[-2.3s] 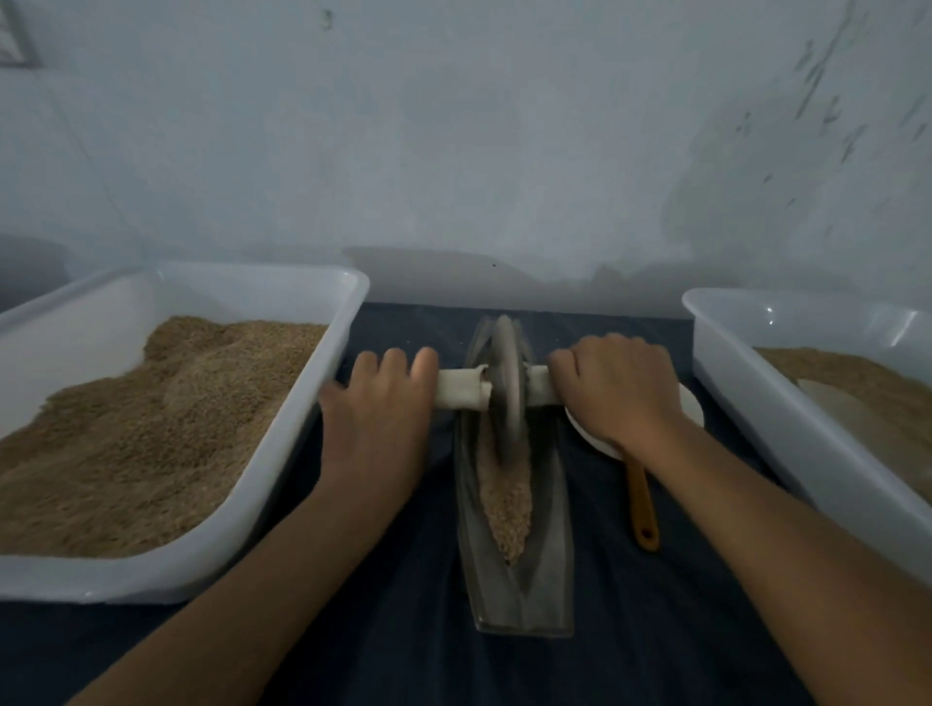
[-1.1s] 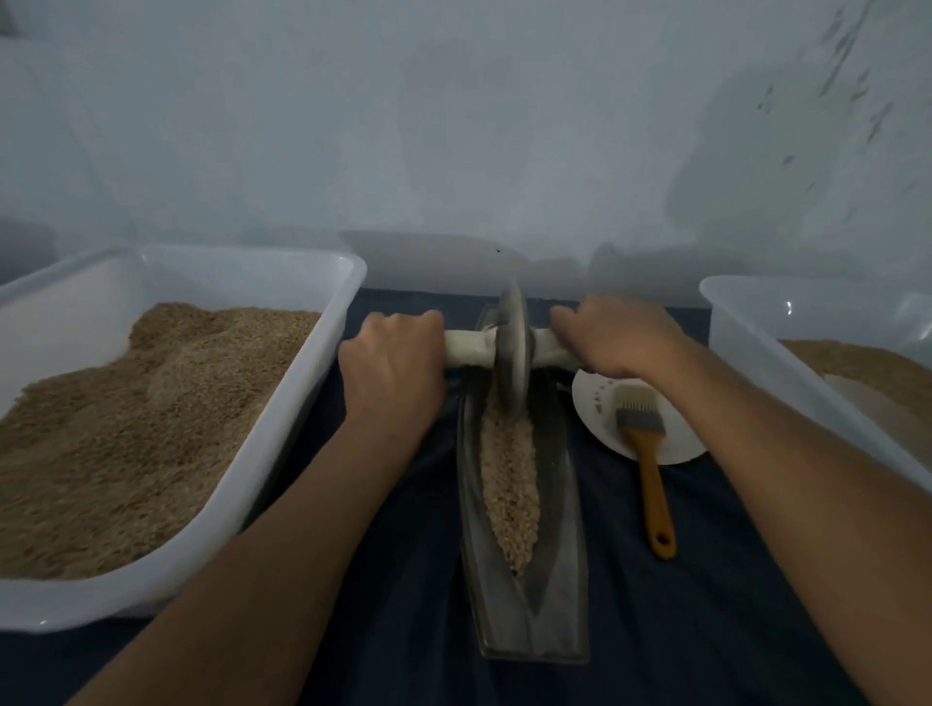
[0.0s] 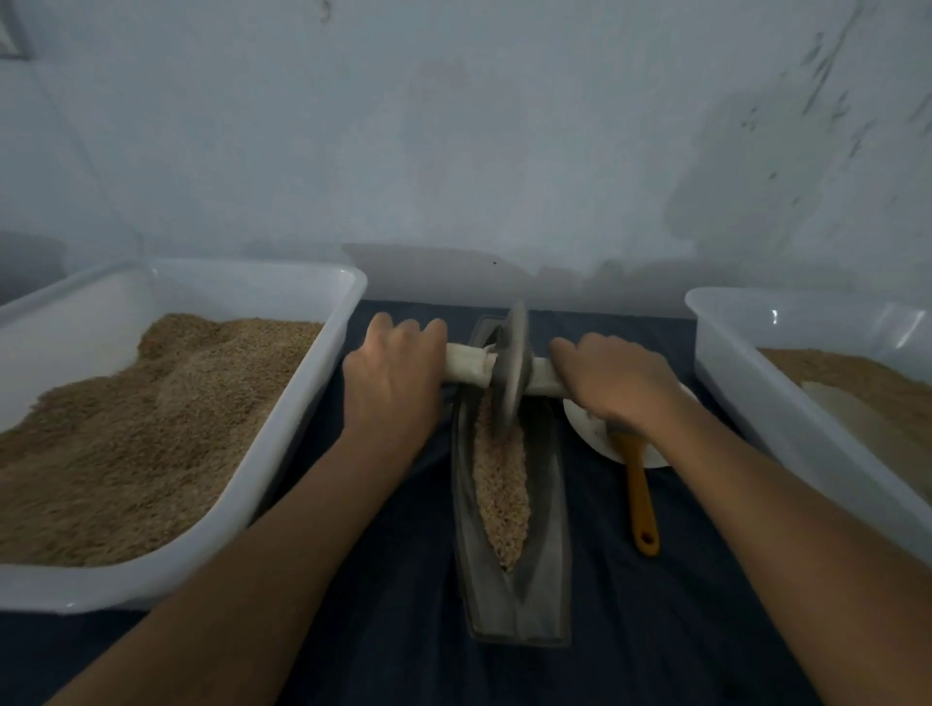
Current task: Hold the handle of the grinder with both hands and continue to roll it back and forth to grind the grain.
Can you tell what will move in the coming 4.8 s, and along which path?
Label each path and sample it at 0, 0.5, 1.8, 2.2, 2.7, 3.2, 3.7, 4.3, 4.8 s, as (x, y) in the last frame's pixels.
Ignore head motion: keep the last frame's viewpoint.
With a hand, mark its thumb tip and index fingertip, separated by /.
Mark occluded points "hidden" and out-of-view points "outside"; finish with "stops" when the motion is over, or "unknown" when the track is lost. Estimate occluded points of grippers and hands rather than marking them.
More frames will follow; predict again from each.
metal grinding wheel with handles: (510, 370) (505, 412) (509, 361) (507, 434) (518, 363) (509, 418) (507, 381) (501, 359) (498, 437)
left hand: (430, 364)/(426, 351) (402, 444)/(410, 395) (443, 361)/(431, 347) (385, 475)/(401, 427) (443, 370)/(438, 341) (436, 396)/(429, 412) (440, 336)/(440, 352) (445, 323)/(442, 328) (458, 404)/(452, 412)
right hand: (566, 351)/(576, 374) (580, 379)/(592, 430) (563, 341)/(575, 361) (586, 404)/(605, 451) (573, 337)/(585, 373) (569, 370)/(574, 403) (567, 339)/(573, 375) (566, 318)/(570, 352) (575, 389)/(582, 441)

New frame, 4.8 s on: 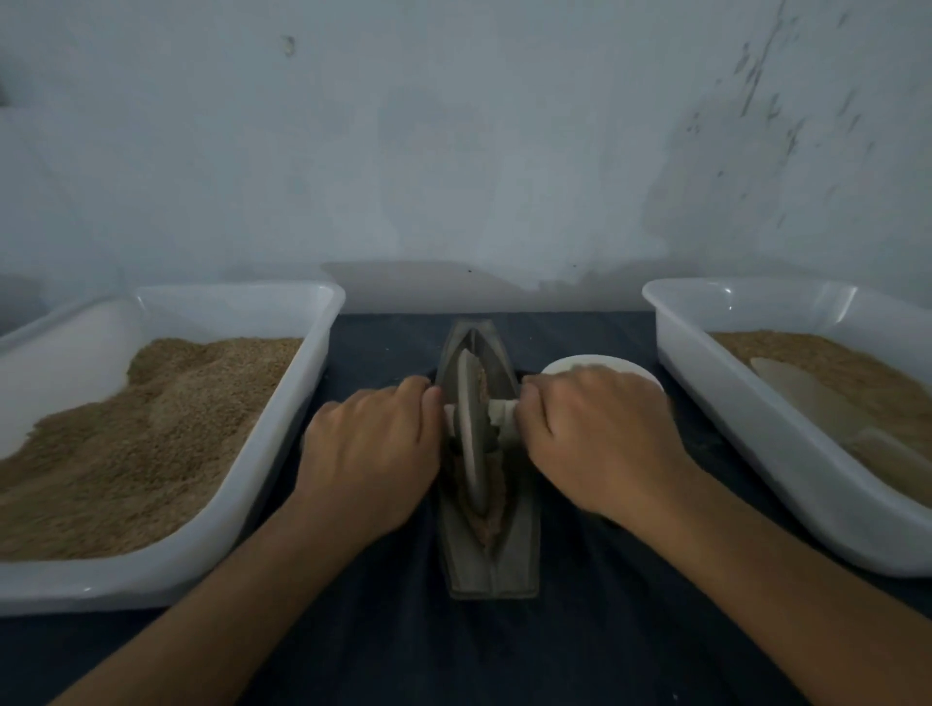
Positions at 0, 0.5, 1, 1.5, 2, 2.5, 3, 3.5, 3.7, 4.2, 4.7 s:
metal grinding wheel with handles: (472, 425) (472, 381) (481, 372) (478, 427) (490, 359) (482, 374) (489, 430) (487, 356) (487, 422) (488, 351) (490, 405)
left hand: (433, 398)/(430, 408) (432, 350)/(419, 377) (436, 335)/(428, 353) (433, 397)/(419, 368) (440, 315)/(428, 352) (435, 342)/(425, 346) (433, 399)/(430, 379) (438, 328)/(429, 332) (433, 388)/(429, 373) (440, 322)/(436, 327) (443, 366)/(437, 343)
right hand: (535, 375)/(548, 423) (501, 333)/(517, 372) (509, 333)/(520, 372) (517, 387)/(521, 368) (524, 328)/(525, 366) (516, 331)/(518, 363) (523, 389)/(525, 363) (526, 325)/(524, 355) (518, 381)/(526, 363) (522, 331)/(524, 352) (515, 366)/(522, 350)

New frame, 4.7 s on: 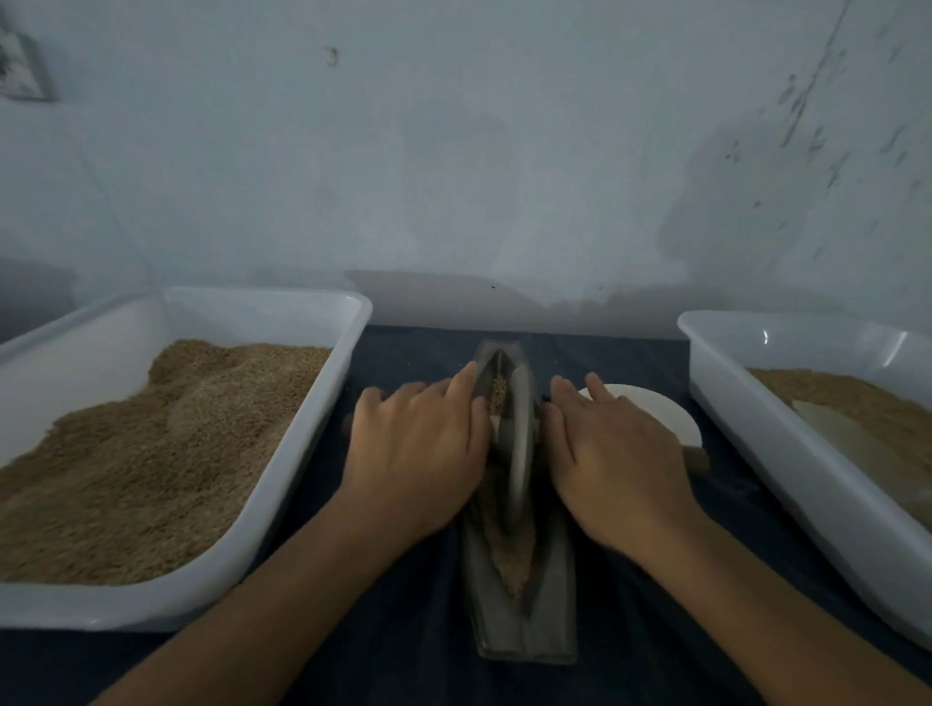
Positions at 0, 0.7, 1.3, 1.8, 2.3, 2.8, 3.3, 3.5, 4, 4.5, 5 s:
metal grinding wheel with handles: (520, 435) (521, 463) (522, 455) (503, 374) (508, 431) (506, 446) (512, 382) (518, 431) (497, 381) (515, 459) (514, 421)
left hand: (475, 392)/(466, 366) (475, 422)/(470, 408) (474, 419)/(458, 430) (461, 340)/(452, 362) (470, 397)/(460, 400) (463, 413)/(463, 415) (469, 341)/(455, 362) (471, 396)/(457, 416) (453, 350)/(448, 372) (473, 431)/(454, 408) (476, 380)/(458, 420)
right hand: (550, 397)/(554, 378) (558, 428)/(542, 398) (556, 421)/(548, 389) (539, 336)/(545, 370) (538, 394)/(532, 383) (546, 413)/(545, 393) (550, 352)/(550, 374) (547, 396)/(545, 423) (531, 338)/(547, 380) (549, 415)/(538, 419) (544, 385)/(538, 399)

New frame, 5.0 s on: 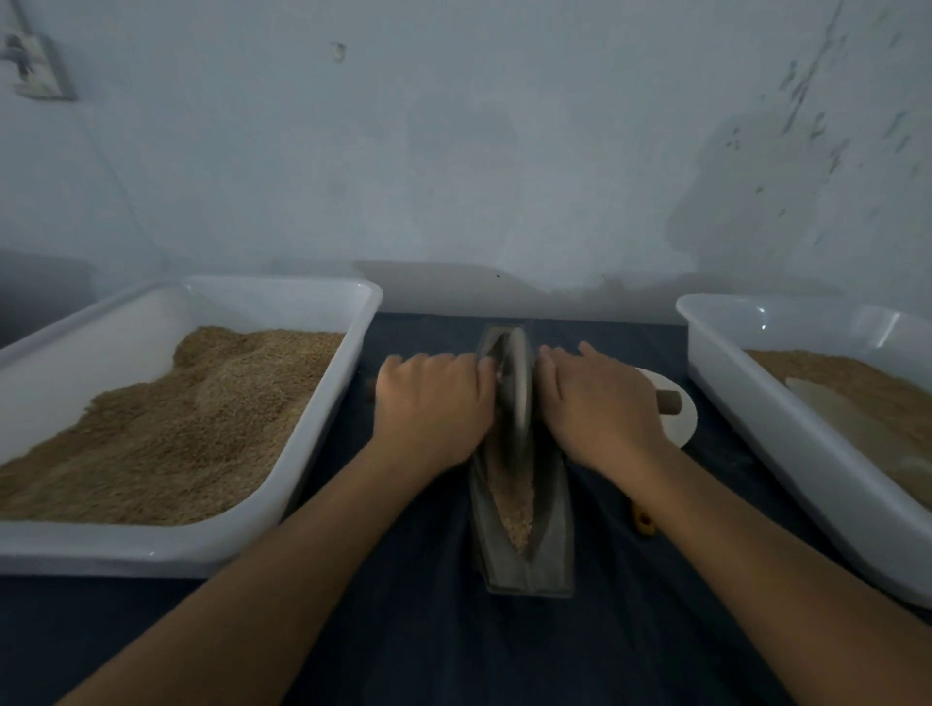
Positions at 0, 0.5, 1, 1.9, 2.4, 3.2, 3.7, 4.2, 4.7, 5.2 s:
metal grinding wheel with handles: (518, 396) (514, 365) (520, 436) (510, 401) (522, 433) (529, 437) (504, 365) (510, 390) (523, 436) (498, 368)
left hand: (482, 357)/(466, 395) (478, 331)/(461, 315) (471, 415)/(459, 394) (474, 375)/(470, 371) (470, 411)/(461, 388) (473, 412)/(468, 377) (462, 346)/(451, 364) (476, 352)/(460, 373) (466, 403)/(471, 391) (457, 346)/(448, 365)
right hand: (547, 362)/(541, 377) (552, 335)/(550, 361) (556, 409)/(551, 378) (545, 370)/(543, 395) (561, 395)/(550, 379) (576, 405)/(557, 419) (550, 327)/(559, 360) (550, 356)/(553, 386) (565, 400)/(555, 378) (543, 323)/(551, 363)

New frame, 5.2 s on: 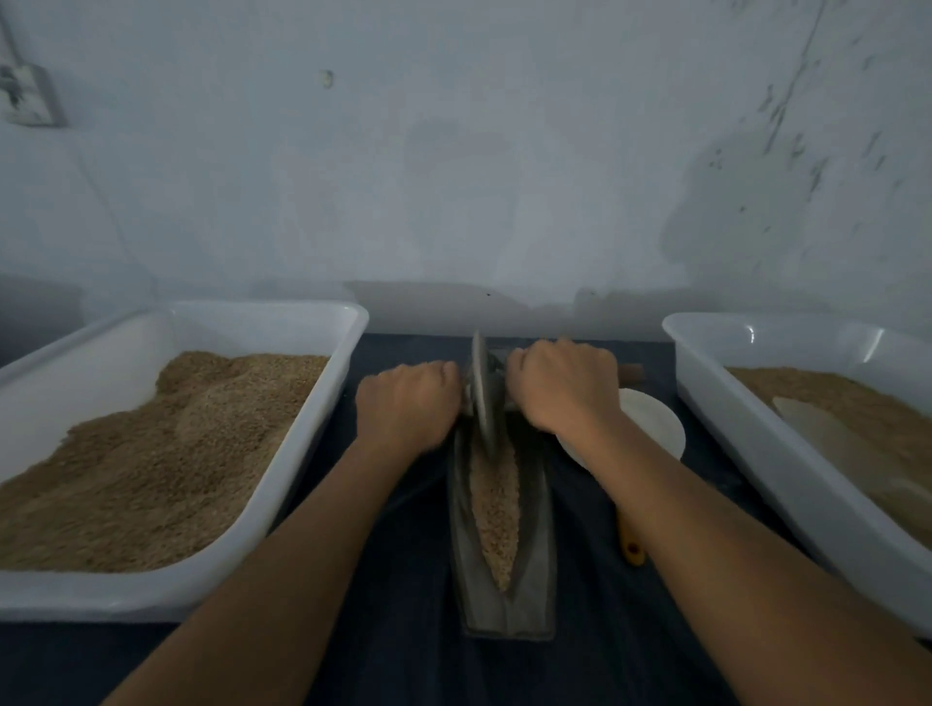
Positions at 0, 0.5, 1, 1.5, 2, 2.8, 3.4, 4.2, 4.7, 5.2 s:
metal grinding wheel with handles: (484, 392) (500, 413) (498, 458) (506, 392) (501, 410) (500, 394) (499, 441) (502, 432) (499, 437) (498, 381)
left hand: (443, 370)/(434, 389) (459, 379)/(455, 386) (444, 443)/(431, 410) (456, 359)/(441, 393) (456, 376)/(443, 373) (451, 365)/(440, 393) (458, 411)/(443, 398) (462, 400)/(444, 372) (458, 406)/(446, 401) (459, 339)/(451, 364)
right hand: (529, 346)/(537, 386) (539, 378)/(543, 415) (539, 424)/(541, 400) (539, 366)/(544, 394) (531, 376)/(529, 393) (539, 365)/(539, 392) (534, 405)/(534, 382) (539, 393)/(537, 409) (537, 402)/(540, 401) (539, 353)/(539, 381)

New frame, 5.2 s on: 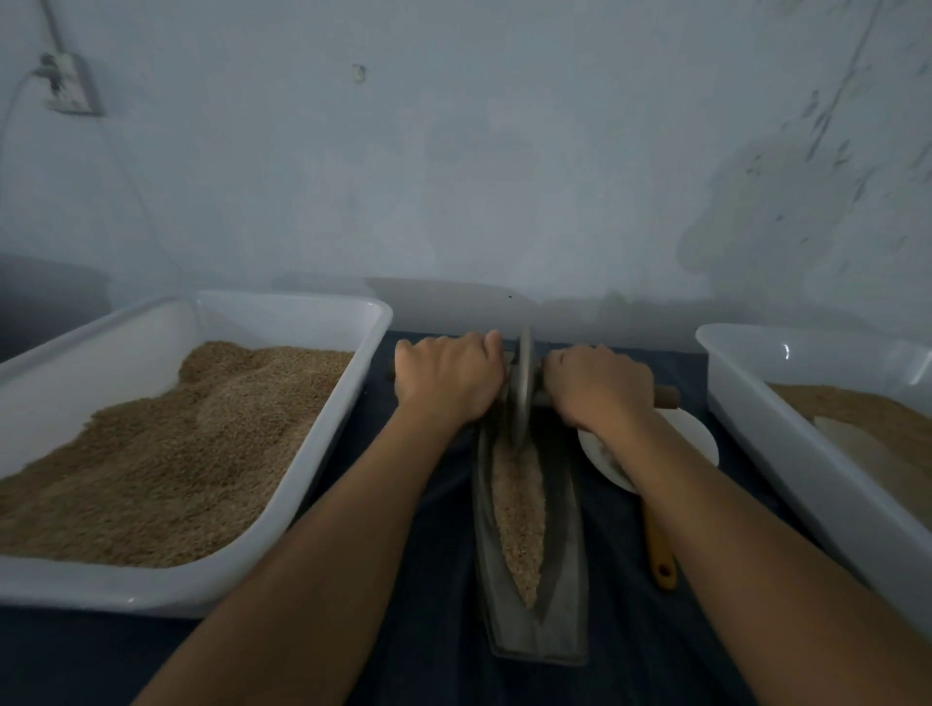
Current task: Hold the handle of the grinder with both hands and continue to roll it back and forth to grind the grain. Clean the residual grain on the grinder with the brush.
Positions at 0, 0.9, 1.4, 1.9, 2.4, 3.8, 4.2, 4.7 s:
metal grinding wheel with handles: (523, 386) (492, 418) (459, 391) (462, 393) (466, 392) (470, 395) (467, 396) (475, 399)
orange-handled brush: (658, 546) (658, 546) (647, 476) (578, 347) (563, 392) (577, 492) (586, 459) (579, 473)
left hand: (485, 341)/(475, 366) (445, 394)/(425, 441) (428, 426)/(419, 432) (426, 425)/(421, 446) (430, 408)/(431, 444) (435, 391)/(440, 441) (435, 389)/(445, 448) (436, 385)/(451, 449)
right hand: (567, 359)/(565, 388) (696, 551)/(647, 510) (661, 512)/(638, 491) (600, 338)/(603, 336) (588, 347)/(590, 366) (614, 377)/(636, 434) (640, 370)/(632, 406) (627, 388)/(620, 425)

